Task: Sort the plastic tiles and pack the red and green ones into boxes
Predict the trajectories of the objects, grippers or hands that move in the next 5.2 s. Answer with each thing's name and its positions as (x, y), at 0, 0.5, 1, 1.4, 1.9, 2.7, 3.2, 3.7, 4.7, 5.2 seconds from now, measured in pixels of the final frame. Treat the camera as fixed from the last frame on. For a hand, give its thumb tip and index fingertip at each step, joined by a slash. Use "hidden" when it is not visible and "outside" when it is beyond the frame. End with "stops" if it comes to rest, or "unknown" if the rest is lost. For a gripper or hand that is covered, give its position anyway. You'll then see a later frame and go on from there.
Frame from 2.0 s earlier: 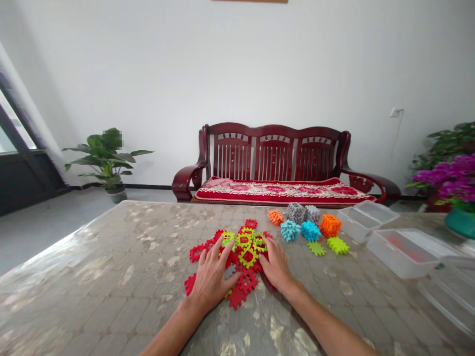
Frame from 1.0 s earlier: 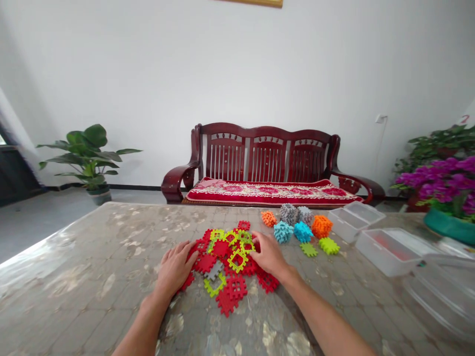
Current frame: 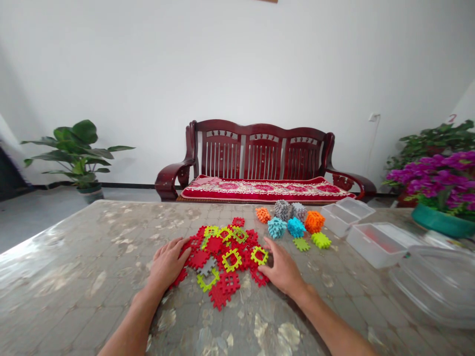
lime green frame tile: (259, 255) (285, 242) (322, 237) (321, 237) (321, 237) (320, 238) (320, 238) (320, 238) hidden hidden
lime green frame tile: (225, 234) (225, 234) (225, 234) (225, 234) (225, 234) (225, 234) (230, 231) (281, 255) (320, 236) (321, 236)
right hand: (263, 266)/(263, 238) (288, 252)/(287, 234) (323, 243)/(332, 231) (322, 242)/(331, 230) (320, 241)/(331, 230) (236, 242)/(222, 225) (231, 237)/(228, 227) (284, 248)/(282, 249) (319, 240)/(323, 229) (323, 240)/(329, 231)

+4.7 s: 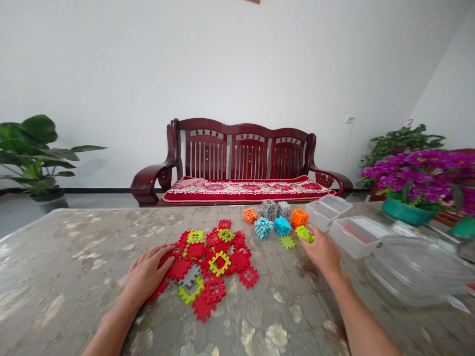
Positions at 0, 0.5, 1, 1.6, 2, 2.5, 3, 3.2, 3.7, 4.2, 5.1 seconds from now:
lime green window tile: (195, 236) (195, 236) (195, 236) (195, 236) (195, 236) (195, 236) (194, 238) (192, 239) (193, 243) (201, 229) (266, 253)
right hand: (304, 238)/(308, 226) (308, 236)/(313, 227) (304, 239)/(312, 226) (307, 236)/(314, 222) (251, 250)/(243, 243) (201, 233)/(198, 227) (202, 230)/(198, 227) (202, 228)/(197, 225) (200, 234)/(195, 231) (209, 222)/(201, 221) (268, 258)/(267, 243)

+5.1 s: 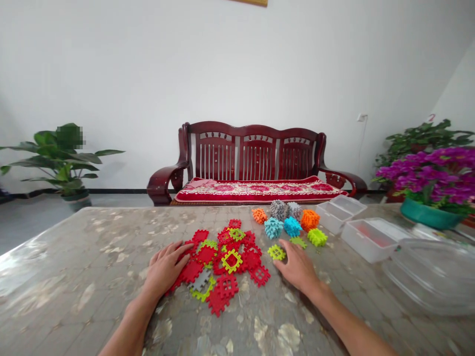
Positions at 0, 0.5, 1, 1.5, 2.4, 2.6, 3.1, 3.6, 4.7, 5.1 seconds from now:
lime green window tile: (277, 253) (302, 234) (319, 233) (317, 233) (317, 234) (317, 234) (317, 234) (317, 234) hidden hidden
lime green frame tile: (232, 261) (232, 261) (232, 261) (232, 261) (232, 261) (231, 262) (248, 243) (280, 255) (317, 230) (318, 231)
right hand: (278, 258)/(278, 243) (302, 240)/(306, 226) (322, 236)/(327, 224) (319, 236)/(324, 224) (249, 264)/(241, 251) (232, 272)/(223, 253) (255, 239)/(250, 245) (289, 246)/(287, 249) (321, 234)/(323, 224) (322, 236)/(325, 226)

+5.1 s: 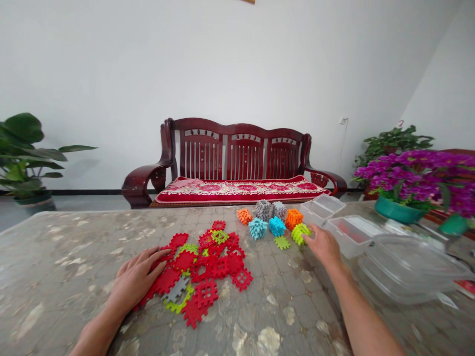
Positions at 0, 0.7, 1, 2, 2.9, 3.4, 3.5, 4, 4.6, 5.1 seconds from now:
lime green frame tile: (220, 236) (220, 236) (220, 236) (214, 238) (248, 242) (269, 259) (270, 259) (269, 259) (290, 237) (301, 230)
right hand: (305, 234)/(308, 225) (303, 233)/(304, 226) (248, 250)/(241, 243) (222, 238)/(219, 235) (255, 242)/(246, 240) (275, 260)/(267, 244) (272, 264)/(268, 244) (275, 266)/(271, 246) (292, 243)/(297, 221) (306, 233)/(315, 215)

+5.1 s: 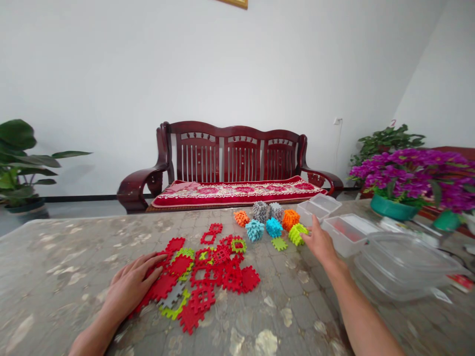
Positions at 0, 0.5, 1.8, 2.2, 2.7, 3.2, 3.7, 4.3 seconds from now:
lime green frame tile: (204, 255) (204, 255) (204, 255) (204, 253) (229, 242) (263, 257) (261, 256) (299, 227)
right hand: (303, 233)/(312, 215) (303, 232)/(310, 215) (211, 258)/(210, 250) (210, 258)/(208, 246) (233, 236)/(231, 236) (269, 252)/(266, 244) (266, 263)/(261, 249) (303, 230)/(304, 224)

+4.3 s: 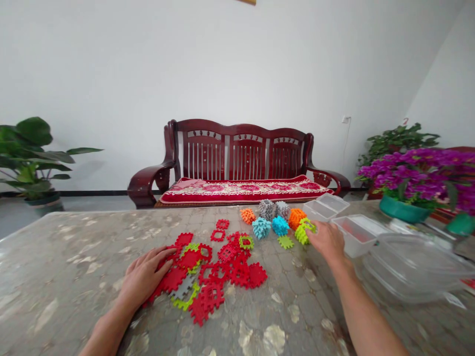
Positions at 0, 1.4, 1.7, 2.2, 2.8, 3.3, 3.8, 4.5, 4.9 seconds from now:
lime green frame tile: (186, 298) (184, 299) (182, 298) (229, 251) (247, 249) (247, 246) (254, 238) (308, 226) (302, 230)
right hand: (310, 229)/(311, 223) (189, 301)/(189, 290) (185, 307)/(187, 294) (237, 243)/(228, 255) (250, 252)/(251, 242) (247, 253)/(247, 244) (255, 243)/(253, 228) (309, 227)/(310, 211) (294, 223)/(289, 213)

